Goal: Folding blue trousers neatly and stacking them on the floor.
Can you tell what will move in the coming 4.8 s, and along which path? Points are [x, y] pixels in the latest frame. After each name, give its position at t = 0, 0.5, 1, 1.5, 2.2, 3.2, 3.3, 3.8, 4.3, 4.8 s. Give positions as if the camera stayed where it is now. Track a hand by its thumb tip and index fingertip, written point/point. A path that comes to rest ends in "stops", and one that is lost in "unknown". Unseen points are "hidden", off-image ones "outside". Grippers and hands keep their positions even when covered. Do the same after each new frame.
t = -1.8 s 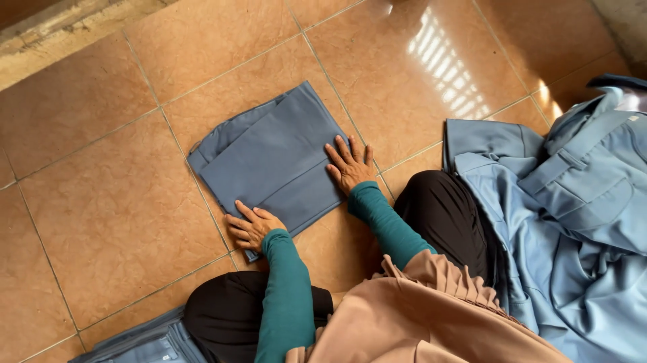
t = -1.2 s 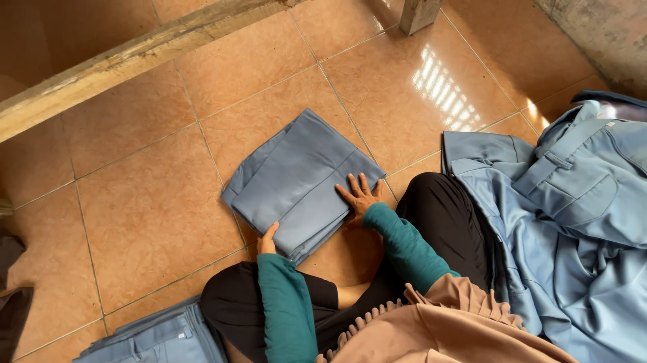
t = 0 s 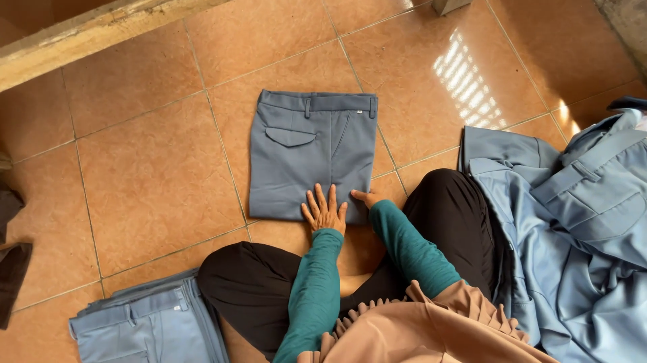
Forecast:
blue trousers: [311, 156] [318, 159] [326, 211] [241, 258] outside outside outside outside hidden hidden
left hand: [345, 204]/[332, 187] [314, 209]/[314, 212] [315, 254]/[299, 248] [192, 347]/[178, 336] outside outside [186, 362]/outside [223, 265]/[197, 256] [343, 199]/[329, 178] [567, 216]/[575, 189]
right hand: [352, 194]/[359, 190] [351, 197]/[356, 193] [384, 175]/[385, 171] [275, 185]/[274, 172] [184, 336]/[193, 301] [193, 337]/[171, 328] [195, 336]/[173, 326] [234, 252]/[222, 232] [358, 192]/[364, 168] [595, 237]/[641, 209]

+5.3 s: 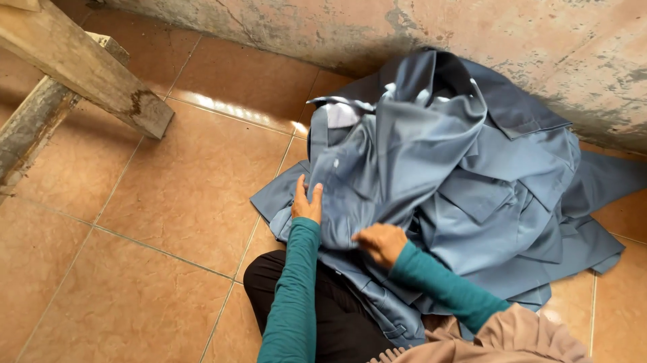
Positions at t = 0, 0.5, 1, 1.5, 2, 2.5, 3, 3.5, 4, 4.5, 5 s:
blue trousers: [394, 161] [405, 169] [397, 159] [376, 188] [383, 177] [349, 161] [323, 155] [258, 213] [191, 289] [156, 331] outside
left hand: [321, 187]/[304, 175] [327, 198]/[334, 202] [340, 174]/[328, 157] [254, 199]/[249, 185] [290, 183]/[284, 159] [211, 143]/[208, 133] [169, 238]/[181, 231] outside outside/[149, 359] outside outside
right hand: [361, 243]/[361, 240] [351, 129]/[348, 120] [378, 90]/[370, 83] [323, 168]/[334, 160] [325, 167]/[339, 167] [386, 105]/[379, 106] [317, 185]/[325, 190] [241, 254]/[243, 255] outside [209, 300]/[209, 302] [191, 278]/[182, 275]

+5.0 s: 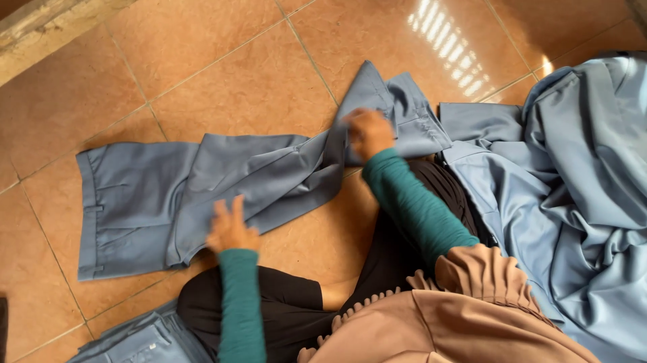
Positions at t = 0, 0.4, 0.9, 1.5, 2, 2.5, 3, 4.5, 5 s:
blue trousers: [253, 187] [254, 184] [249, 176] [249, 175] [231, 163] [231, 160] [221, 150] [235, 158] [239, 160]
left hand: [247, 229]/[234, 194] [281, 202]/[272, 185] [244, 210]/[217, 194] [241, 204]/[217, 193] [235, 190]/[205, 183] [238, 197]/[213, 185] [228, 190]/[227, 177] [233, 215]/[235, 201] [244, 219]/[243, 204]
right hand: [350, 131]/[346, 122] [396, 118]/[424, 89] [403, 86]/[407, 84] [397, 169]/[401, 154] [385, 106]/[399, 93] [417, 74]/[419, 67] [372, 68]/[391, 51] [419, 140]/[430, 138] [428, 136]/[439, 125]

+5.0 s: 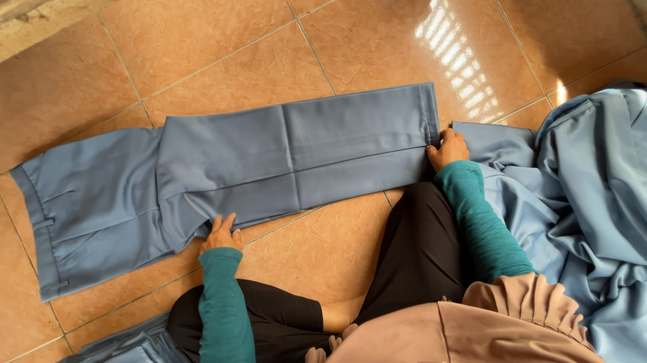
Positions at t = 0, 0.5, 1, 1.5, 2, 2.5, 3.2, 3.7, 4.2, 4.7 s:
blue trousers: [233, 171] [230, 181] [230, 181] [230, 181] [249, 181] [338, 167] [249, 178] [241, 182] [237, 189] [238, 189]
left hand: [235, 227]/[233, 211] [319, 148]/[312, 127] [248, 161]/[223, 147] [311, 168]/[296, 150] [311, 171]/[293, 154] [380, 175]/[370, 152] [240, 195]/[248, 191] [262, 211]/[244, 208] [288, 178]/[276, 160] [283, 182]/[267, 164]
right hand: [428, 147]/[440, 136] [326, 153]/[321, 132] [349, 129]/[358, 107] [404, 116]/[418, 96] [418, 134]/[433, 129] [503, 96]/[491, 81] [317, 171]/[311, 151] [355, 150]/[352, 143] [303, 183]/[301, 160] [367, 145]/[383, 117]

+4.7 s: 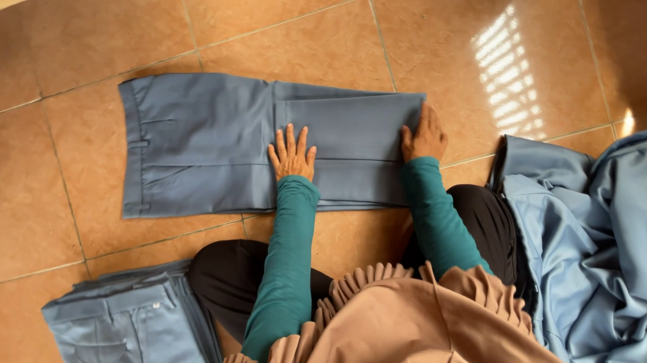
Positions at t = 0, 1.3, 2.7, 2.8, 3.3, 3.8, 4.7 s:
blue trousers: [271, 146] [321, 161] [323, 145] [323, 145] [323, 145] [323, 145] [330, 162]
left hand: [314, 148]/[303, 128] [372, 220]/[386, 216] [305, 183]/[290, 168] [304, 182]/[289, 167] [303, 183]/[290, 166] [303, 180]/[290, 163] [297, 197]/[257, 194]
right hand: [401, 128]/[423, 103] [323, 172]/[329, 149] [318, 185]/[316, 163] [341, 167]/[345, 145] [300, 173]/[294, 155] [344, 101]/[350, 78] [370, 195]/[369, 165]

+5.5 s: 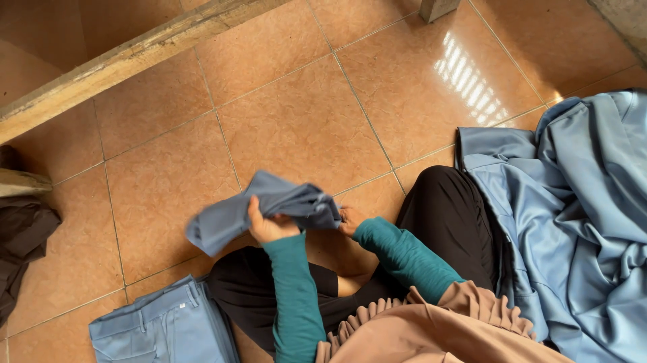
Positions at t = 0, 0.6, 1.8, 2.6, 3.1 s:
blue trousers: [265, 210] [315, 173] [292, 230] outside outside
left hand: [257, 199]/[257, 198] [335, 217]/[347, 242] [268, 285]/[260, 268] outside outside
right hand: [333, 222]/[335, 221] [354, 207]/[356, 199] [337, 162]/[338, 154] [199, 320]/[202, 290] [199, 321]/[204, 291]

